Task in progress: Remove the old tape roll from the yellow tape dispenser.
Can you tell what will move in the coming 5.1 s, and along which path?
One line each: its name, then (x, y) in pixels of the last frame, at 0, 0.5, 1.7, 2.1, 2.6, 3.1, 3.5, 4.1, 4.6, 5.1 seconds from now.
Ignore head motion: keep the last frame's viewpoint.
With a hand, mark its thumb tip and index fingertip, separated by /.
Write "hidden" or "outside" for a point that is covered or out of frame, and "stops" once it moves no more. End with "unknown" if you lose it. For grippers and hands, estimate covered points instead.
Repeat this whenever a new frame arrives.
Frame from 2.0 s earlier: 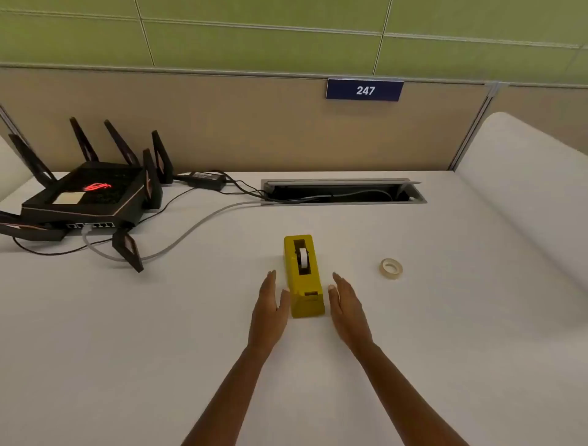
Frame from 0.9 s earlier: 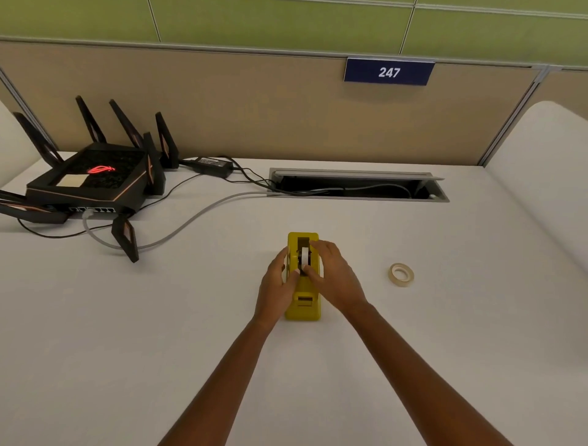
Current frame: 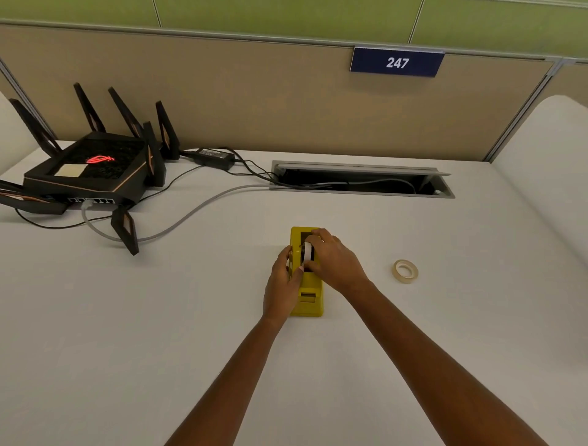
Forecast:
black tape spindle: (304, 252) (305, 253) (304, 248) (311, 244) (305, 245) (310, 246) (309, 245) (311, 241) (309, 247) (306, 250)
left hand: (301, 260)/(290, 244) (302, 261)/(289, 243) (300, 260)/(289, 245) (301, 256)/(289, 238) (308, 259)/(301, 228) (308, 256)/(298, 232) (308, 253)/(298, 230) (308, 249)/(298, 227) (314, 257)/(304, 231) (316, 260)/(304, 240)
right hand: (304, 259)/(307, 238) (302, 266)/(308, 235) (304, 249)/(304, 232) (301, 254)/(304, 237) (305, 253)/(305, 225) (308, 252)/(311, 231) (305, 248)/(311, 233) (307, 247)/(312, 230) (317, 252)/(313, 237) (319, 254)/(309, 242)

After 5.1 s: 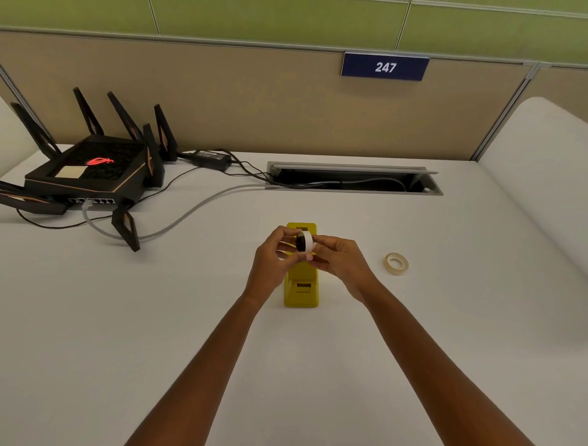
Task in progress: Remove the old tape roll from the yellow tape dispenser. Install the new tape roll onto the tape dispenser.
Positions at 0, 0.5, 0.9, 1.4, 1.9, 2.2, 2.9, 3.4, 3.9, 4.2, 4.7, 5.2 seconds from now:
thin white tape roll: (308, 242) (310, 244) (306, 246) (287, 241) (274, 241) (274, 239) (266, 242) (270, 240) (251, 246) (248, 253) (254, 252) (252, 257)
black tape spindle: (301, 243) (301, 244) (299, 245) (280, 239) (267, 239) (269, 237) (275, 237) (281, 237) (286, 241) (298, 235) (302, 232) (302, 234)
left hand: (311, 252)/(299, 234) (306, 253)/(296, 237) (294, 248)/(292, 234) (276, 243)/(275, 229) (263, 245)/(263, 231) (265, 245)/(264, 229) (264, 247)/(265, 234) (277, 245)/(270, 230) (263, 248)/(253, 231) (257, 260)/(244, 240) (260, 259)/(249, 240) (260, 265)/(249, 247)
right hand: (314, 246)/(304, 236) (316, 235)/(303, 239) (307, 237)/(300, 238) (287, 232)/(284, 233) (274, 230)/(270, 231) (277, 227)/(272, 229) (268, 244)/(271, 234) (275, 241)/(279, 236) (281, 241)/(285, 233) (293, 240)/(292, 225) (297, 238)/(301, 225) (299, 242)/(301, 229)

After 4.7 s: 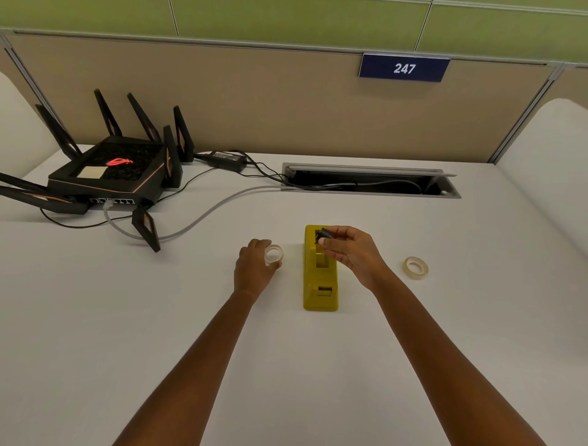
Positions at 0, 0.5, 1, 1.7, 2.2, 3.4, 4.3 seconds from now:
black tape spindle: (323, 235) (323, 237) (324, 239) (333, 248) (334, 252) (331, 249) (335, 246)
beige tape roll: (415, 268) (415, 268) (415, 268) (415, 268) (412, 268) (398, 261) (348, 247)
left hand: (279, 261)/(268, 242) (278, 267)/(267, 249) (301, 248)/(292, 226) (336, 254)/(332, 240) (334, 252)/(331, 244) (330, 250)/(327, 242) (334, 246)/(330, 236)
right hand: (319, 241)/(322, 228) (320, 245)/(321, 232) (321, 245)/(322, 231) (342, 252)/(340, 243) (429, 274)/(413, 261) (397, 260)/(394, 262) (353, 245)/(342, 244)

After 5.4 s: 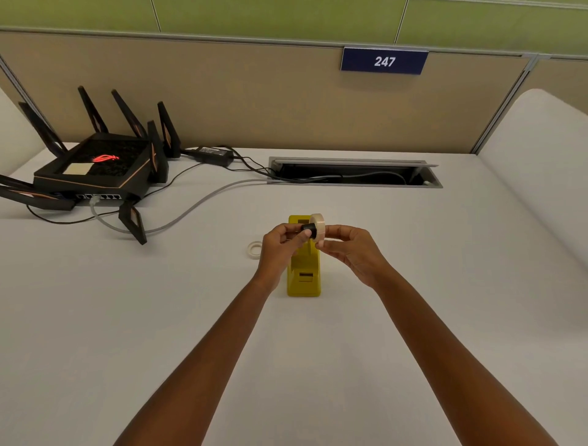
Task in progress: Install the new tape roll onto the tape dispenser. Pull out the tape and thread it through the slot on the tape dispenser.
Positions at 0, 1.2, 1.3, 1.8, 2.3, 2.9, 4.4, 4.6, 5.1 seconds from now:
beige tape roll: (318, 227) (320, 232) (319, 231) (322, 233) (319, 231) (317, 229) (316, 227) (314, 227) (305, 229)
left hand: (306, 230)/(302, 225) (309, 236)/(306, 225) (308, 235)/(305, 226) (313, 237)/(308, 225) (308, 234)/(306, 224) (305, 229)/(302, 225) (302, 234)/(301, 216) (289, 235)/(291, 216) (319, 286)/(280, 234)
right hand: (318, 244)/(313, 229) (320, 233)/(316, 230) (320, 232)/(315, 228) (323, 225)/(320, 231) (317, 230)/(319, 228) (315, 239)/(317, 230) (309, 228)/(320, 221) (308, 227)/(320, 221) (298, 230)/(315, 217)

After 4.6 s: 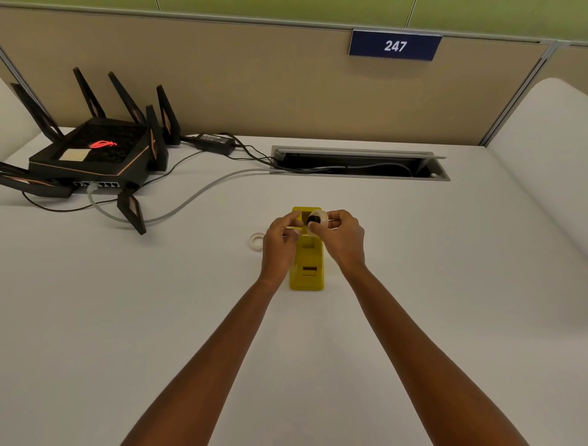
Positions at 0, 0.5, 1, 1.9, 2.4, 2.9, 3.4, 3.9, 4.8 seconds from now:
black tape spindle: (314, 221) (305, 223) (304, 226) (303, 221) (302, 221) (309, 226) (309, 231) stops
beige tape roll: (320, 220) (312, 223) (312, 226) (311, 221) (309, 222) (305, 226) (306, 228) stops
left hand: (293, 227)/(295, 208) (323, 280)/(283, 225) (324, 276)/(291, 241) stops
right hand: (313, 220)/(325, 213) (303, 223)/(320, 209) (304, 225)/(318, 211) (304, 222)/(316, 211) (302, 225)/(313, 215) (317, 228)/(312, 214) (316, 228)/(313, 217) (312, 242)/(308, 233) (308, 232)/(307, 213)

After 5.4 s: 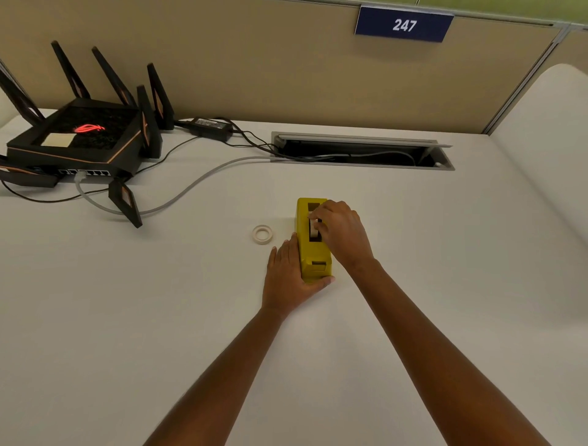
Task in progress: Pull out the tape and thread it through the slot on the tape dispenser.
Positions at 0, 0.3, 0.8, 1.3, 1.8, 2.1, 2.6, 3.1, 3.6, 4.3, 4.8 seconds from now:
right hand: (316, 219)/(312, 214) (318, 219)/(313, 205) (314, 223)/(313, 210) (311, 223)/(311, 208) (311, 227)/(311, 212) (318, 221)/(314, 218) (312, 222)/(313, 215) (310, 227)/(309, 210) (311, 235)/(307, 205) (314, 231)/(307, 206) (326, 246)/(322, 219)

